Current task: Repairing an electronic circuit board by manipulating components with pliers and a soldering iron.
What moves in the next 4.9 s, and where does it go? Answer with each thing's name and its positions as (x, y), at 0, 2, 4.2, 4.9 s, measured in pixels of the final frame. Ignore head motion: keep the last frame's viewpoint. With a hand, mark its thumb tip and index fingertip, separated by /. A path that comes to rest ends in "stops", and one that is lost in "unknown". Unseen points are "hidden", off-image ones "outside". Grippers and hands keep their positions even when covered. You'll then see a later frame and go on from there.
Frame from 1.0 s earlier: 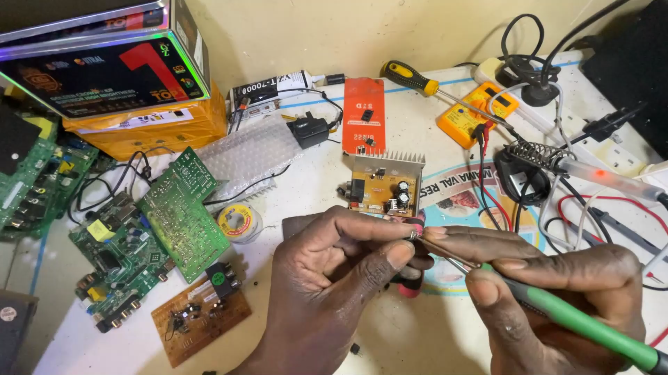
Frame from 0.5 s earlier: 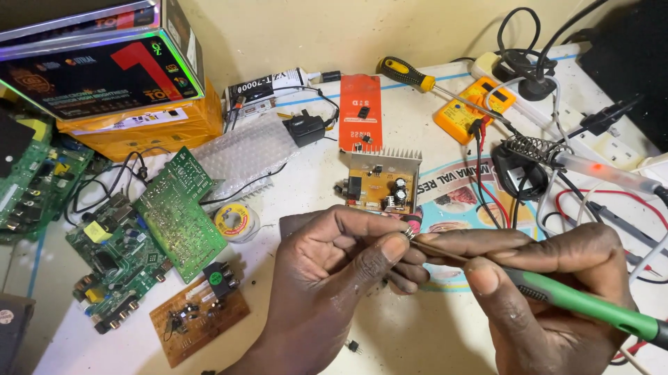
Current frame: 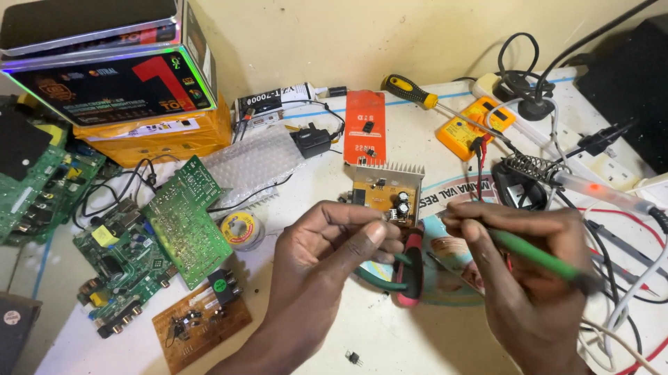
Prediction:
green precision screwdriver: (522, 248) (432, 226) stops
small black multi-pin chip: (388, 218) (341, 183) (345, 193) (345, 190)
soldering iron with translucent handle: (590, 187) (532, 197) (610, 190) (591, 194)
left hand: (380, 230)/(381, 220) (336, 199)/(339, 188) (343, 201)/(337, 197) (344, 203)/(335, 191)
right hand: (471, 227)/(498, 227) (595, 228)/(580, 219) (661, 263)/(635, 252) (547, 191)/(578, 199)

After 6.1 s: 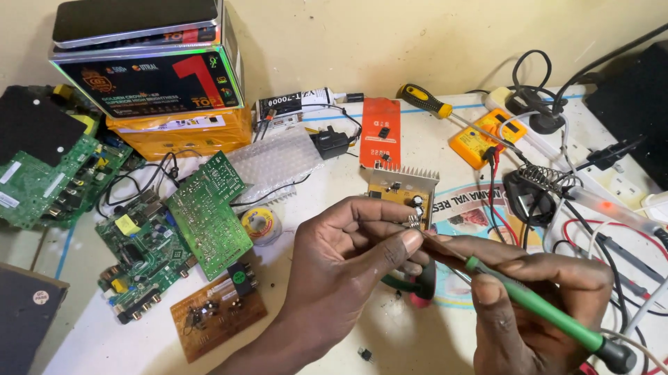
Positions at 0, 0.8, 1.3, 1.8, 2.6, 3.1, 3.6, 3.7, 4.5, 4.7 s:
green precision screwdriver: (527, 298) (519, 320) (513, 328) (485, 308) (398, 293) (391, 299) (389, 302) (388, 302) (421, 286) (501, 251)
small black multi-pin chip: (413, 223) (419, 228) (418, 237) (397, 220) hidden hidden hidden hidden hidden (410, 191)
yellow circuit board with heatsink: (400, 193) (400, 193) (400, 193) (400, 193) (400, 193) (400, 193) (408, 207) (416, 203) stops
left hand: (419, 237)/(412, 217) (422, 245)/(414, 221) (426, 248)/(410, 231) (398, 228)/(387, 214) (330, 214)/(340, 206) (330, 213)/(344, 205) (361, 216)/(376, 216) (350, 204)/(359, 200) (383, 169)/(385, 167) (408, 201)/(406, 185)
right hand: (485, 282)/(523, 269) (482, 297)/(494, 269) (478, 302)/(496, 279) (450, 289)/(457, 262) (404, 290)/(372, 259) (392, 288)/(369, 263) (395, 286)/(365, 267) (394, 287)/(366, 268) (406, 272)/(395, 250) (465, 246)/(454, 223)

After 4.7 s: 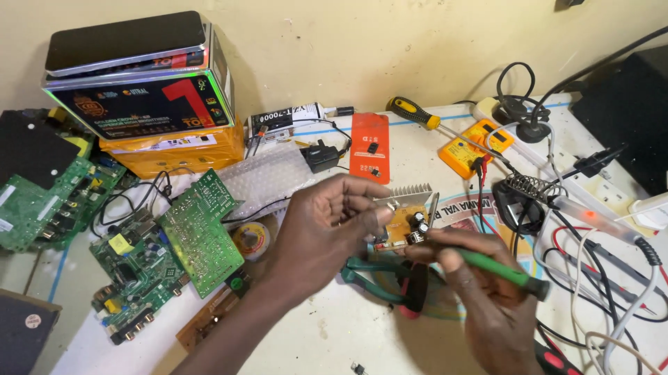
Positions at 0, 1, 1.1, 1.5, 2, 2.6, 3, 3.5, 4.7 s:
green precision screwdriver: (482, 262) (500, 269) (500, 270) (505, 273) (507, 272) (507, 276) (504, 274) (506, 273) (505, 260)
small black multi-pin chip: (391, 205) (432, 277) (435, 280) (436, 284) (435, 283) (436, 286) (434, 287) (426, 275) (418, 261)
left hand: (389, 215)/(388, 199) (427, 285)/(435, 259) (431, 292)/(438, 261) (433, 299)/(443, 265) (429, 283)/(442, 262) (420, 284)/(436, 271) (417, 275)/(436, 268) (421, 272)/(425, 259) (416, 266)/(407, 259)
right hand: (445, 259)/(434, 236) (454, 285)/(466, 247) (458, 286)/(468, 249) (459, 293)/(473, 252) (449, 305)/(476, 253) (449, 308)/(475, 257) (452, 305)/(475, 258) (446, 294)/(475, 255) (454, 277)/(472, 239)

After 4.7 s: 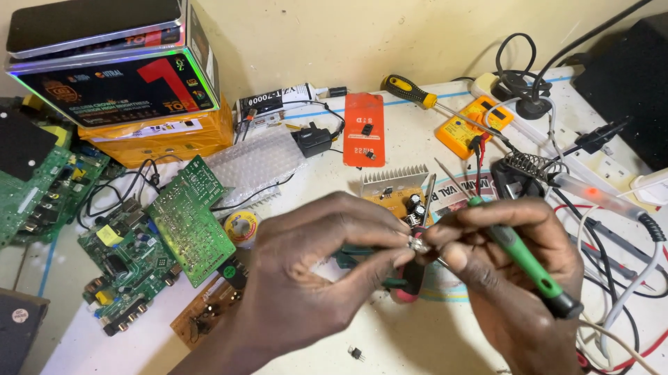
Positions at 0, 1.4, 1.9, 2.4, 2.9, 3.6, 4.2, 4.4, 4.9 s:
small black multi-pin chip: (416, 245) (350, 180) (368, 192) (372, 198) (372, 200) stops
green-handled needle-nose pliers: (365, 260) (462, 216) (444, 219) (444, 224) stops
left hand: (414, 250)/(403, 243) (339, 187)/(336, 175) (357, 203)/(356, 188) (361, 208)/(360, 196) (362, 208)/(361, 196) stops
right hand: (454, 260)/(473, 221) (453, 225)/(444, 224) (463, 227)/(469, 233) (462, 232)/(470, 241) stops

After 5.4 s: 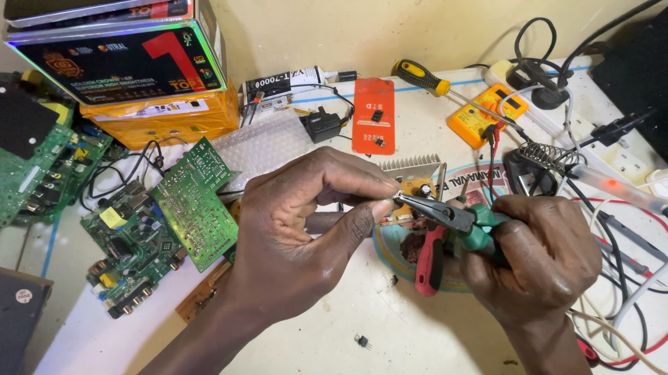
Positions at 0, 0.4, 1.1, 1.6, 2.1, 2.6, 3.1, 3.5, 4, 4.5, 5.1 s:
small black multi-pin chip: (398, 197) (396, 205) (400, 185) (397, 190) (403, 194) (404, 192) (398, 185) (396, 186) (395, 184) (389, 177) (393, 182)
left hand: (384, 200)/(386, 196) (382, 207)/(387, 203) (391, 196)/(388, 175) (389, 198)/(390, 181) (393, 206)/(394, 188) (396, 203)/(393, 185) (388, 191)/(391, 176) (387, 194)/(390, 178) (382, 193)/(384, 178) (377, 188)/(376, 171) (384, 192)/(386, 174)
right hand: (484, 231)/(493, 239) (483, 242)/(500, 240) (488, 229)/(492, 233) (486, 227)/(491, 232) (490, 247)/(509, 249) (480, 232)/(502, 244) (478, 237)/(494, 243) (485, 236)/(497, 246) (480, 244)/(495, 250) (475, 229)/(478, 237) (477, 233)/(483, 237)

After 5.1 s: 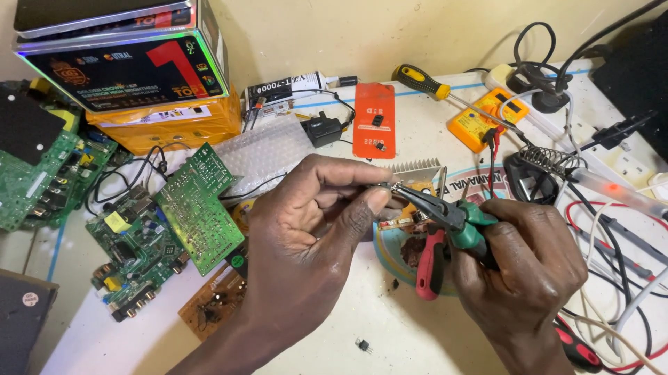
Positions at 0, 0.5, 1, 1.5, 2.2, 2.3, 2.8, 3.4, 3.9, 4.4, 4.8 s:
small black multi-pin chip: (389, 186) (394, 191) (398, 198) (390, 182) (435, 234) (445, 244) (458, 263) (466, 278) (466, 269) (466, 267) (463, 255)
green-handled needle-nose pliers: (464, 223) (469, 229) (469, 233) (487, 217) (553, 200) (592, 207) (589, 238) (574, 227) (574, 216) (571, 209) (571, 209)
left hand: (380, 196)/(383, 179) (384, 199)/(387, 181) (383, 206)/(388, 191) (377, 192)/(381, 173) (424, 242)/(419, 218) (436, 249)/(431, 232) (449, 260)/(451, 247) (453, 269)/(463, 260) (463, 271)/(466, 251) (458, 267)/(468, 250) (462, 256)/(458, 247)
right hand: (475, 236)/(481, 240) (477, 237)/(491, 250) (480, 253)/(489, 249) (471, 217)/(469, 218) (478, 270)/(499, 217) (481, 272)/(551, 285) (471, 270)/(508, 240) (475, 281)/(531, 296) (487, 276)/(535, 299) (489, 272)/(536, 300) (474, 279)/(539, 290)

